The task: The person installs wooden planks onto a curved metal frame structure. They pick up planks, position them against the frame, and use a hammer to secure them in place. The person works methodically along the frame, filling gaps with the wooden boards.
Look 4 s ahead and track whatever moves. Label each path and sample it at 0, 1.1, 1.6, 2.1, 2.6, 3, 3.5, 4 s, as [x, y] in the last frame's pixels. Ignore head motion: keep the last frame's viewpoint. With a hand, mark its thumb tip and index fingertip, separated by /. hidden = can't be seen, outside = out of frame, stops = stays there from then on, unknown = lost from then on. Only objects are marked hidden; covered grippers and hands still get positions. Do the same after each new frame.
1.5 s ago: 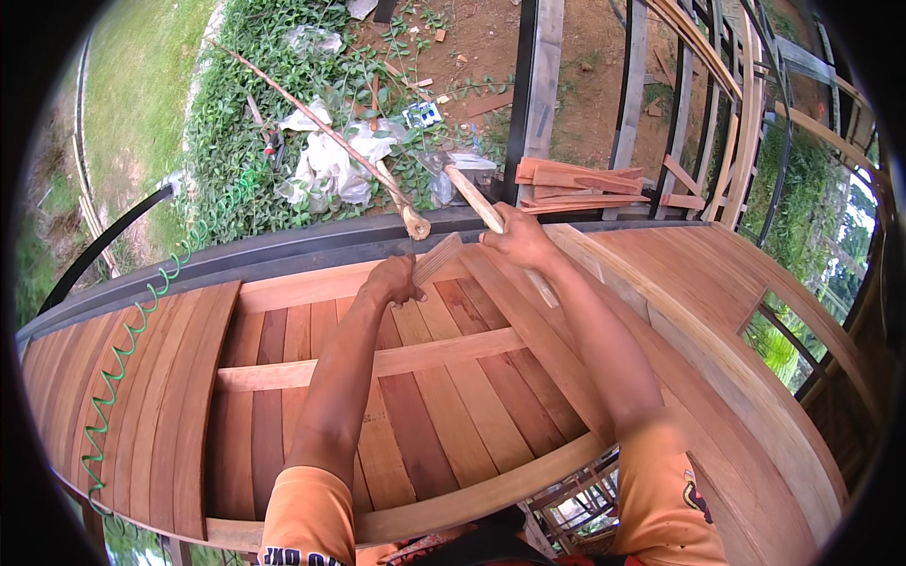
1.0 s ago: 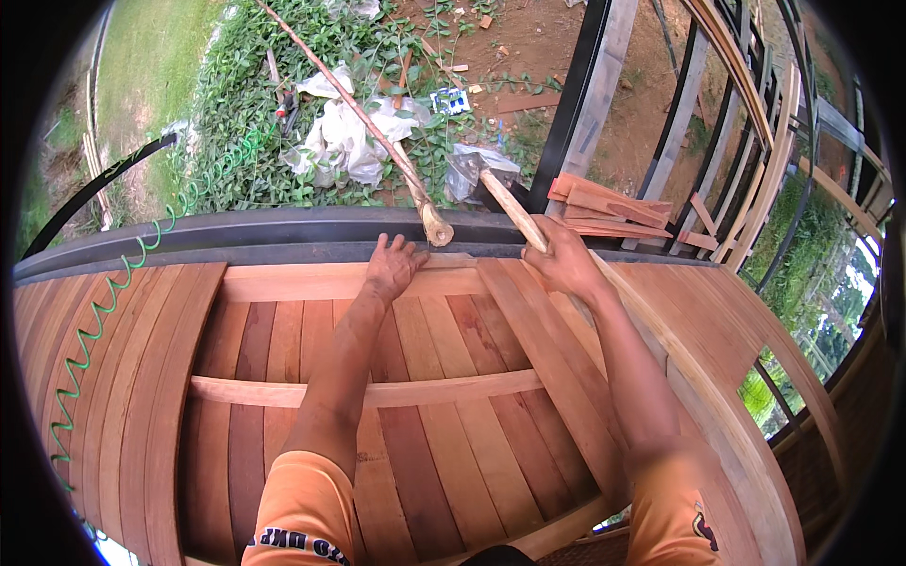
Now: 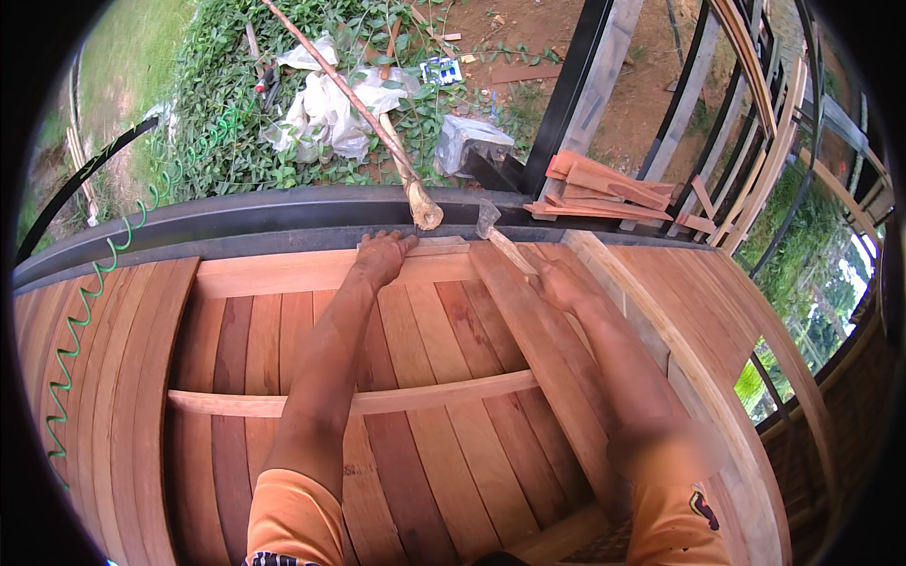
wooden-handled hatchet: [512, 253] [382, 220] [354, 249] [308, 249] [356, 263] [481, 148] [523, 242] [524, 257]
left hand: [391, 258]/[413, 242] [440, 285]/[428, 240] [455, 256]/[444, 226] [453, 253]/[442, 227] [458, 255]/[451, 235] [433, 280]/[437, 242] [423, 284]/[431, 242] [424, 281]/[432, 240]
right hand: [533, 279]/[528, 246] [445, 236]/[411, 205] [416, 261]/[383, 243] [383, 257]/[343, 247] [405, 262]/[368, 245] [511, 234]/[507, 181] [545, 283]/[543, 249] [550, 297]/[540, 259]

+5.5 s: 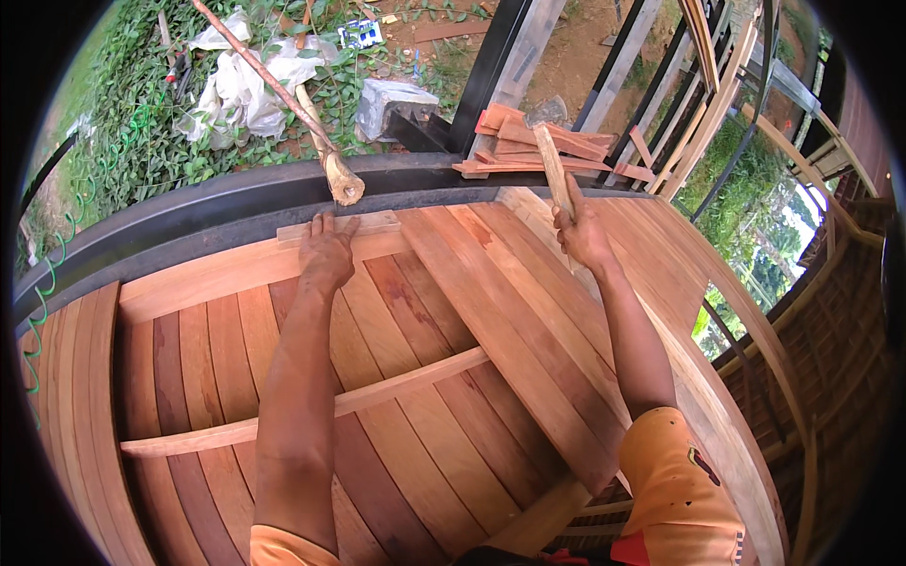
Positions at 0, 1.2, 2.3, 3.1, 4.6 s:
wooden-handled hatchet: [555, 173] outside outside outside outside
short wooden block: [337, 226] [111, 492] outside [479, 473] [480, 481]
left hand: [338, 249]/[352, 218] [121, 469]/[110, 464] outside [507, 490]/[471, 448] [502, 495]/[469, 466]
right hand: [554, 214]/[566, 179] outside/[501, 547] outside/[588, 539] outside outside

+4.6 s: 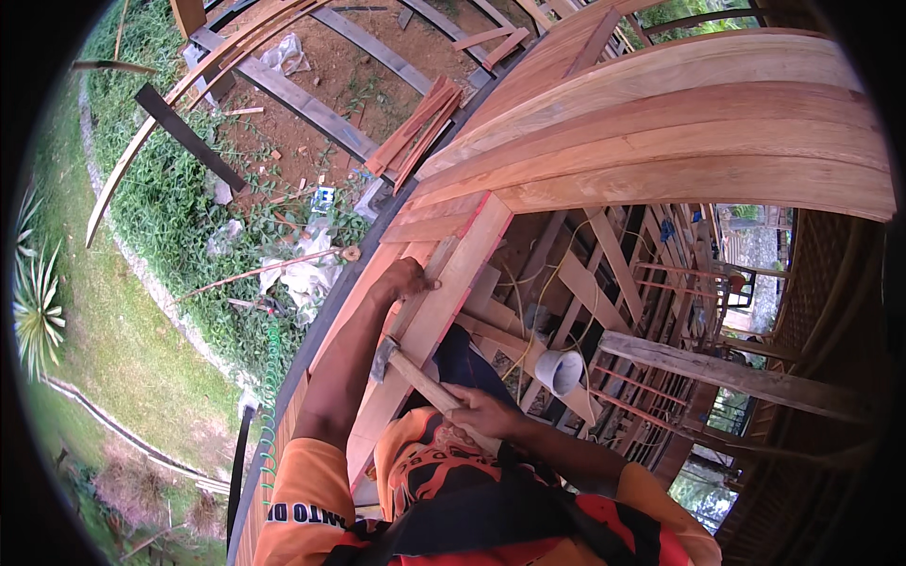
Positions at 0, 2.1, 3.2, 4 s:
wooden-handled hatchet: [428, 388] [492, 381] hidden hidden
short wooden block: [422, 287] [370, 368] [370, 325] hidden
left hand: [441, 287]/[419, 286] [376, 377]/[365, 358] [397, 329]/[383, 335] [360, 385]/[360, 401]
right hand: [446, 421]/[429, 393] [467, 390]/[474, 386] [500, 351]/[506, 341] [409, 283]/[412, 269]

